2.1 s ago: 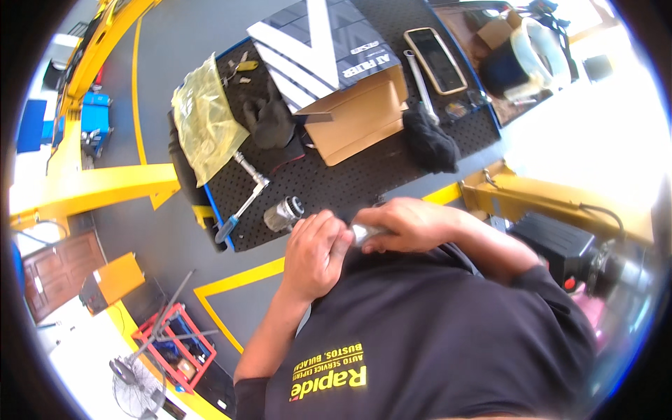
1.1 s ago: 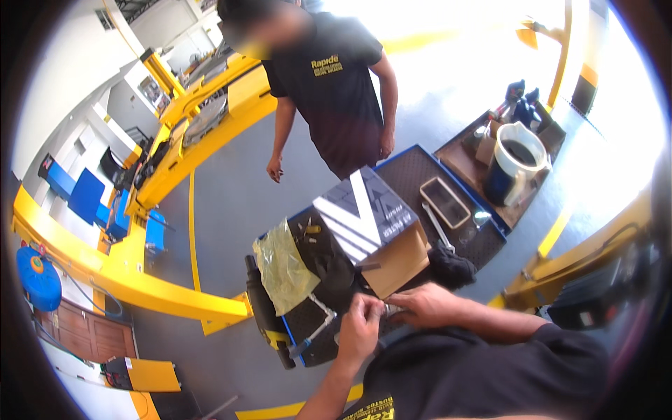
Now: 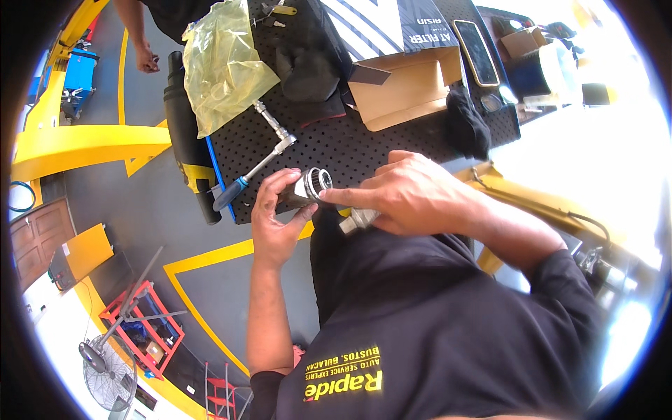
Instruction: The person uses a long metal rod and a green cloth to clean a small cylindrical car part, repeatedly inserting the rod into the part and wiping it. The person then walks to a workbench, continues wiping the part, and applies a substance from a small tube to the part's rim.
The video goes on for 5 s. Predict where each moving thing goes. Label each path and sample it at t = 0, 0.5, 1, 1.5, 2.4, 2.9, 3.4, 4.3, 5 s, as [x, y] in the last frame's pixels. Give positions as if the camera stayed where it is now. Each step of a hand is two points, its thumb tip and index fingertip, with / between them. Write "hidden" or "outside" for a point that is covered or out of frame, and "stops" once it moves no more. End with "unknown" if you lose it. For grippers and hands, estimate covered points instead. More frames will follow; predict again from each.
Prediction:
silver sealant tube: [363, 218] [344, 215] [356, 191] [365, 62] [408, 150] [405, 157] [397, 158] hidden hidden
metal filter housing: [297, 191] [294, 203] [288, 206] [286, 189] [288, 185] [289, 195] [288, 205] [261, 278] [249, 296]
cylindrical pleated filter cartridge: [317, 184] [316, 199] [305, 203] [307, 183] [316, 178] [322, 191] [317, 200] [253, 310] [245, 306]
small white tube cap: [348, 225] [328, 223] [333, 196] outside [400, 115] [393, 128] [387, 135] hidden hidden
left hand: [313, 208]/[299, 177] [311, 220]/[295, 194] [305, 225]/[280, 196] [311, 213]/[283, 175] [316, 212]/[279, 169] [320, 222]/[282, 186] [315, 227]/[272, 191] [281, 297]/[239, 297] [267, 299]/[229, 299]
right hand: [377, 215]/[323, 192] [366, 213]/[302, 195] [352, 209]/[312, 165] [350, 52]/[298, 58] [400, 146]/[380, 136] [396, 158]/[379, 146] [388, 164]/[375, 151] [270, 209]/[240, 209] [260, 336]/[236, 333]

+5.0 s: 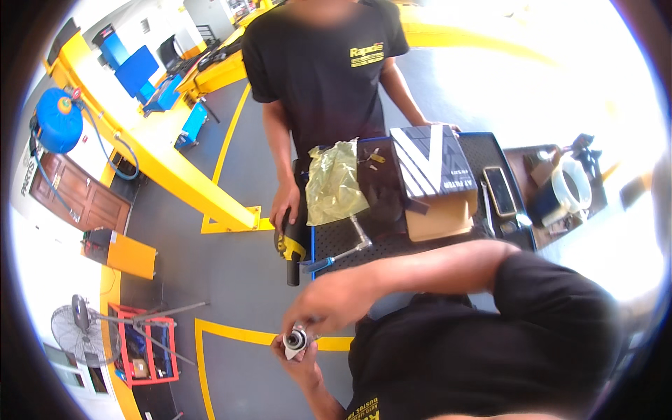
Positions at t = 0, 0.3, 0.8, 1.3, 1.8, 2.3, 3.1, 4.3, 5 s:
metal filter housing: [294, 344] [322, 301] [358, 269] [364, 270] [329, 144] stops
cylindrical pleated filter cartridge: [296, 339] [326, 296] [364, 265] stops
green and black cloth: [484, 248] [484, 248] [484, 248] [484, 248] [484, 248] [484, 248] [507, 250] [488, 255] [483, 285]
left hand: [312, 345]/[281, 336] [342, 309]/[311, 286] [371, 281]/[353, 257] [370, 282]/[357, 261] [355, 290]/[342, 267] [331, 336]/[330, 319] [473, 272]/[475, 263] [493, 295]/[489, 295] [453, 300]/[448, 301]
right hand: [311, 341]/[291, 339] [381, 290]/[364, 279] [409, 287]/[401, 274] [411, 282]/[405, 269] [404, 277]/[402, 265] [420, 265]/[420, 255] [509, 249]/[509, 243] [508, 246]/[496, 240] [486, 293]/[468, 282]

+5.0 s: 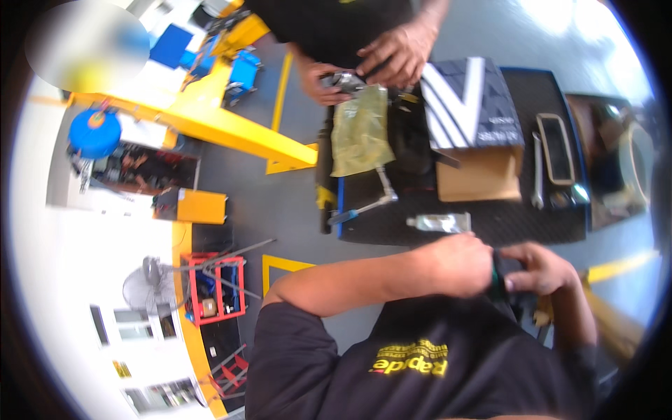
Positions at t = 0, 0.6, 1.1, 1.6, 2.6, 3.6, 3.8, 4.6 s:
green and black cloth: [505, 275] [479, 229] [465, 237] [474, 253] [457, 252] [434, 270] [414, 263] [365, 260]
left hand: [469, 282]/[466, 280] [489, 282]/[502, 209] [464, 305]/[504, 233] [454, 313]/[512, 255] [472, 297]/[497, 237] [429, 267]/[447, 246] [392, 248]/[414, 236] [353, 246]/[360, 240]
right hand: [499, 291]/[490, 266] [486, 257]/[470, 225] [460, 273]/[457, 248] [477, 291]/[461, 275] [455, 291]/[449, 276] [428, 286]/[423, 268] [444, 279]/[443, 251] [431, 223]/[430, 199]

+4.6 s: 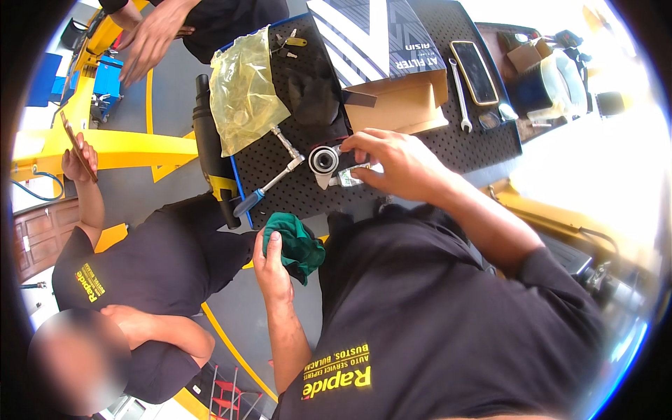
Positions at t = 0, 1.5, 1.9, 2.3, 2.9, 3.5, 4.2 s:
cylindrical pleated filter cartridge: [324, 160] [318, 204] [332, 202] [340, 198] [349, 201] [339, 219] [364, 234]
green and black cloth: [294, 245] [316, 232] [329, 237] [328, 241] [330, 235] [337, 260] [357, 280]
left hand: [274, 233]/[277, 222] [308, 237]/[298, 214] [312, 228]/[300, 198] [315, 233]/[307, 207] [331, 233]/[319, 205] [301, 228]/[303, 217] [349, 256]/[333, 238]
right hand: [359, 176]/[350, 149] [310, 212]/[304, 213] [330, 230]/[315, 185] [333, 210]/[315, 172] [339, 235]/[323, 203] [342, 240]/[330, 204] [361, 272]/[348, 235]

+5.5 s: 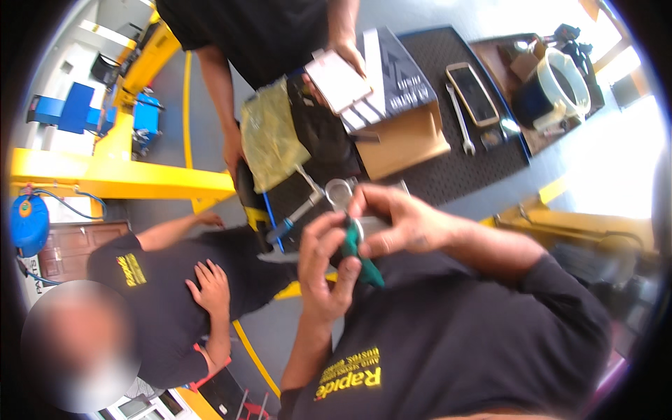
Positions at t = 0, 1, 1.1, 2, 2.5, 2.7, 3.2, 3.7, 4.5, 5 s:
cylindrical pleated filter cartridge: [370, 228] hidden hidden hidden [425, 217] [413, 222] [405, 228] [398, 233] [420, 185] [433, 170]
green and black cloth: [360, 256] [351, 272] [348, 275] [370, 269] [413, 232] [402, 248] [349, 288] [318, 259] [311, 228] [310, 228]
left hand: [358, 255]/[345, 232] [333, 232]/[343, 225] [330, 231]/[344, 228] [356, 231]/[377, 229] [398, 243]/[398, 224] [387, 246]/[390, 232] [338, 246]/[365, 237] [295, 245]/[300, 236] [321, 239]/[311, 225] [337, 232]/[323, 221]
right hand: [361, 256]/[353, 220] [365, 237]/[354, 228] [367, 237]/[356, 228] [398, 236]/[390, 222] [422, 240]/[403, 209] [411, 252]/[396, 218] [391, 251]/[380, 237] [397, 248]/[384, 223] [425, 202]/[425, 175] [443, 183]/[446, 157]

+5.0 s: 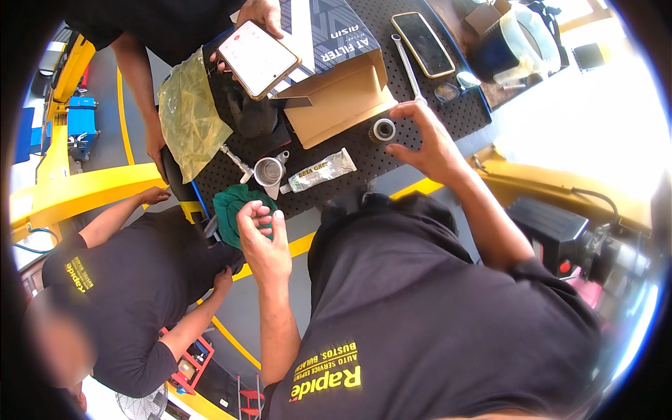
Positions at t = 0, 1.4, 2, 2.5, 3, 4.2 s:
silver sealant tube: [319, 171] [340, 223] [344, 215] [353, 203] [361, 194] [325, 202]
small white tube cap: [285, 189] [316, 224] [314, 219] [304, 207] [329, 175] [332, 171]
left hand: [279, 213]/[260, 202] [323, 220]/[311, 222] [320, 220]/[312, 211] [304, 211]/[303, 203] [330, 183]/[327, 170] [336, 213]/[325, 199]
right hand: [395, 145]/[398, 115] [339, 236]/[334, 217] [343, 232]/[327, 205] [348, 223]/[329, 193] [360, 208]/[341, 178] [339, 207]/[326, 171]

